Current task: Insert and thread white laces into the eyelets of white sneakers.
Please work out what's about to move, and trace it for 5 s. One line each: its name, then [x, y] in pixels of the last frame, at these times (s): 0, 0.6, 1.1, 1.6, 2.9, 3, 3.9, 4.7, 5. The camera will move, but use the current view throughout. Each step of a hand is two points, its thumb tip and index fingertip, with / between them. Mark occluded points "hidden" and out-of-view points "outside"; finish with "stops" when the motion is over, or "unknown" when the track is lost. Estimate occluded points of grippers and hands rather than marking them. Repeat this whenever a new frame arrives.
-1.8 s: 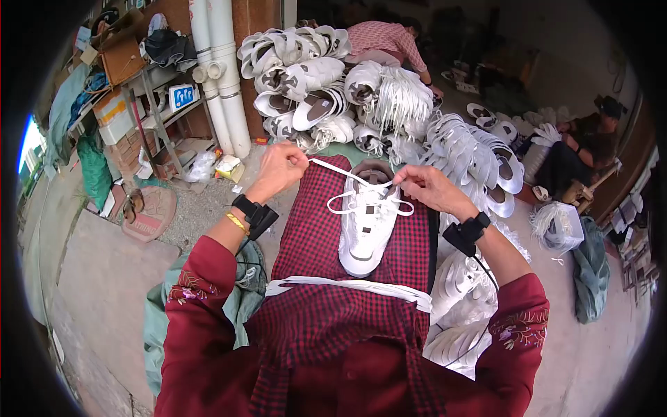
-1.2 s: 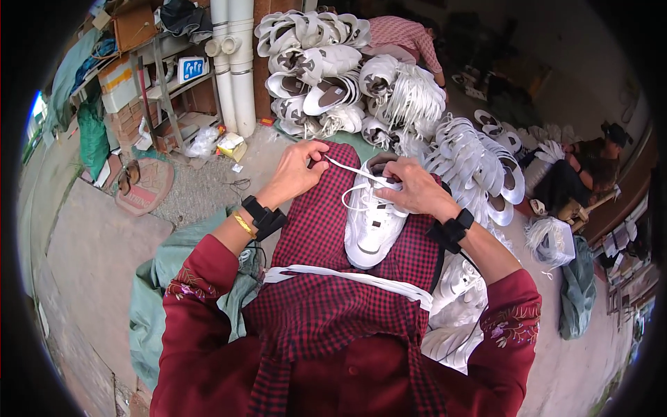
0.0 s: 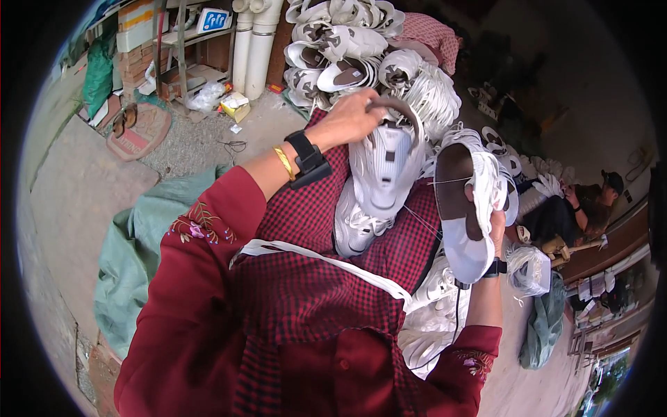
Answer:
white sneaker upper with brown lining: [356, 229] [399, 188] [373, 235] hidden hidden hidden hidden hidden hidden
white sneaker upper with brown lining: [385, 162] [345, 177] [370, 179] [381, 201] [391, 191] stops
flat white shoelace: [363, 221] [395, 182] hidden hidden hidden hidden hidden hidden hidden
flat white shoelace: hidden hidden hidden hidden [389, 256] [403, 247] [415, 200] [379, 231] [389, 217]
nested stack of white sneaker uppers: [469, 208] [459, 271] stops
left hand: [380, 112]/[375, 103] [327, 114]/[338, 113] [368, 124]/[368, 124] [393, 152]/[385, 144] [385, 238]/[378, 239] [398, 241]/[384, 259] [356, 107]/[351, 137] [376, 231]/[372, 229] [371, 219]/[380, 206]
right hand: [494, 198]/[481, 181] [403, 164]/[412, 156] [393, 181]/[391, 165] [418, 188]/[411, 171] [399, 254]/[393, 258] [413, 250]/[407, 256] [495, 278]/[496, 278] [384, 229]/[383, 232] [394, 217]/[398, 215]

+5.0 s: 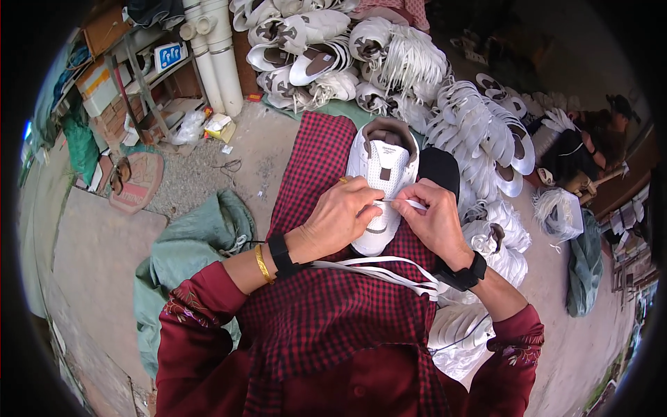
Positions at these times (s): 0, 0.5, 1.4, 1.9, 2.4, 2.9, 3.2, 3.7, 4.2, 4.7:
flat white shoelace: [396, 202] [390, 202] [383, 200] [375, 197] [272, 178] [307, 200] [371, 199] stops
left hand: [375, 211]/[381, 196] [372, 211]/[378, 198] [366, 206]/[372, 194] [366, 202]/[367, 194] [130, 160]/[130, 165] [199, 147]/[200, 132] [513, 400]/[511, 386] outside outside/[545, 405] [542, 411]/[535, 394]
right hand: [400, 204]/[404, 200] [398, 207]/[401, 200] [387, 203]/[390, 197] [381, 202]/[384, 195] [389, 207]/[388, 191] [420, 212]/[419, 191] [433, 201]/[433, 192] [433, 206]/[433, 198] stops

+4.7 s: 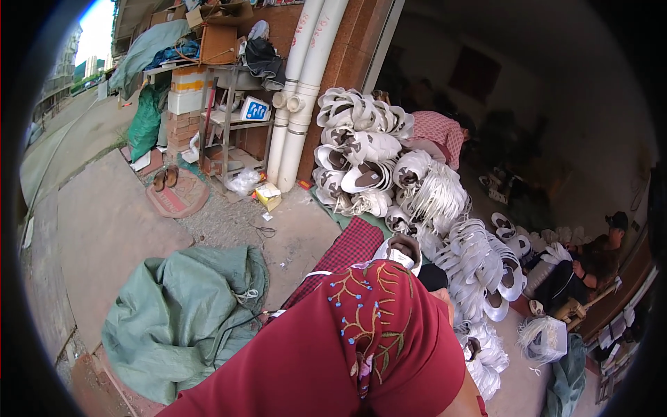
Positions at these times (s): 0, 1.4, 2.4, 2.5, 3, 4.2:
white sneaker upper with brown lining: [399, 255] [399, 255] [399, 255] [399, 255] [399, 255] [387, 282]
left hand: outside/[487, 413] [377, 244]/[372, 222] [360, 259]/[368, 219] [359, 259]/[367, 219] [359, 258]/[368, 219] [389, 260]/[397, 243]
right hand: [421, 303]/[423, 301] [434, 314]/[427, 319] [406, 330]/[391, 339] [404, 331]/[390, 337] [444, 268]/[434, 265] [419, 258]/[419, 260]

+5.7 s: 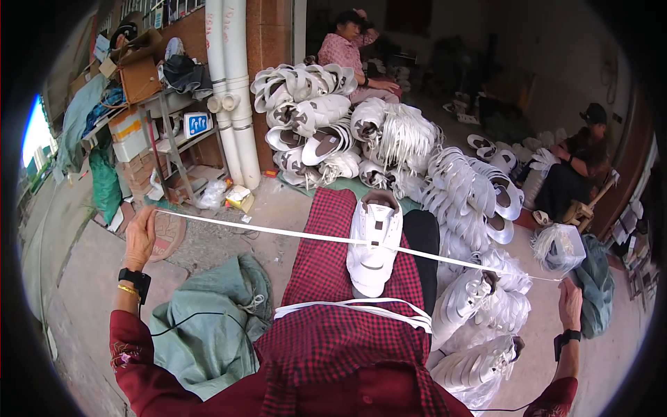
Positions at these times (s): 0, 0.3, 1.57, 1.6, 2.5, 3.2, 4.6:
left hand: [153, 214]/[154, 211] [128, 215]/[128, 209] [355, 239]/[359, 235] [354, 241]/[359, 237] [354, 243]/[358, 239] [355, 240]/[364, 227] [353, 235]/[356, 235]
right hand: [565, 285]/[564, 285] [584, 295]/[582, 295] [395, 244]/[398, 243] [395, 245]/[398, 243] [387, 245]/[390, 242] [389, 247]/[391, 232] [381, 239]/[377, 241]

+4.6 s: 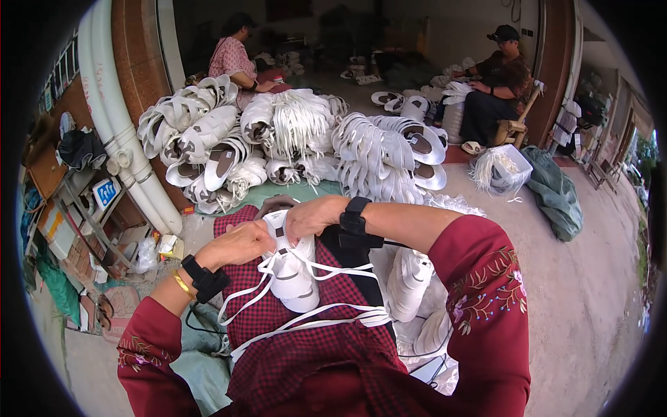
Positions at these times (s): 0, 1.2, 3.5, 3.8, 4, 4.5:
flat white shoelace: [283, 256] [298, 242] hidden [225, 196] [259, 193] [286, 230]
left hand: [266, 253]/[271, 250] [289, 227]/[296, 229] unknown
right hand: [294, 246]/[293, 248] [290, 217]/[287, 218] [288, 195]/[288, 189] [230, 199]/[239, 215] [266, 174]/[272, 189] [275, 187]/[280, 200]

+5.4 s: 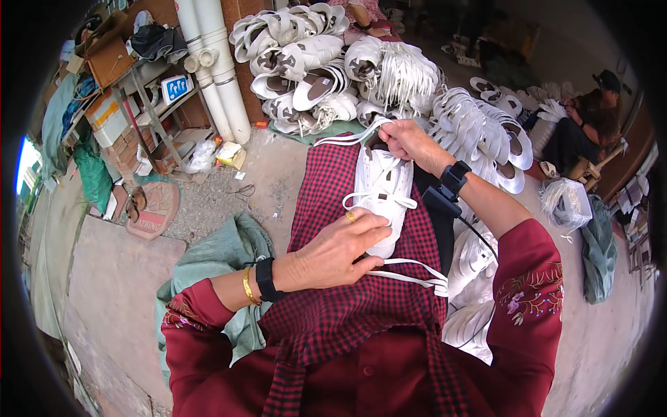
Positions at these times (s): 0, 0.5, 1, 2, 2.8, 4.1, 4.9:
flat white shoelace: [381, 172] [382, 128] [393, 115] [400, 114] [380, 186] [378, 203] [381, 188]
left hand: [374, 261]/[386, 232] [371, 266]/[389, 240] [367, 192]/[368, 187] [384, 186]/[375, 181] [249, 153]/[244, 147] [100, 152]/[99, 145] [356, 166]/[360, 162]
right hand: [383, 126]/[387, 141] [358, 46]/[361, 59] [386, 39]/[389, 58] [422, 64]/[413, 104] [489, 178]/[487, 169] [625, 204]/[624, 200] [411, 185]/[411, 181]

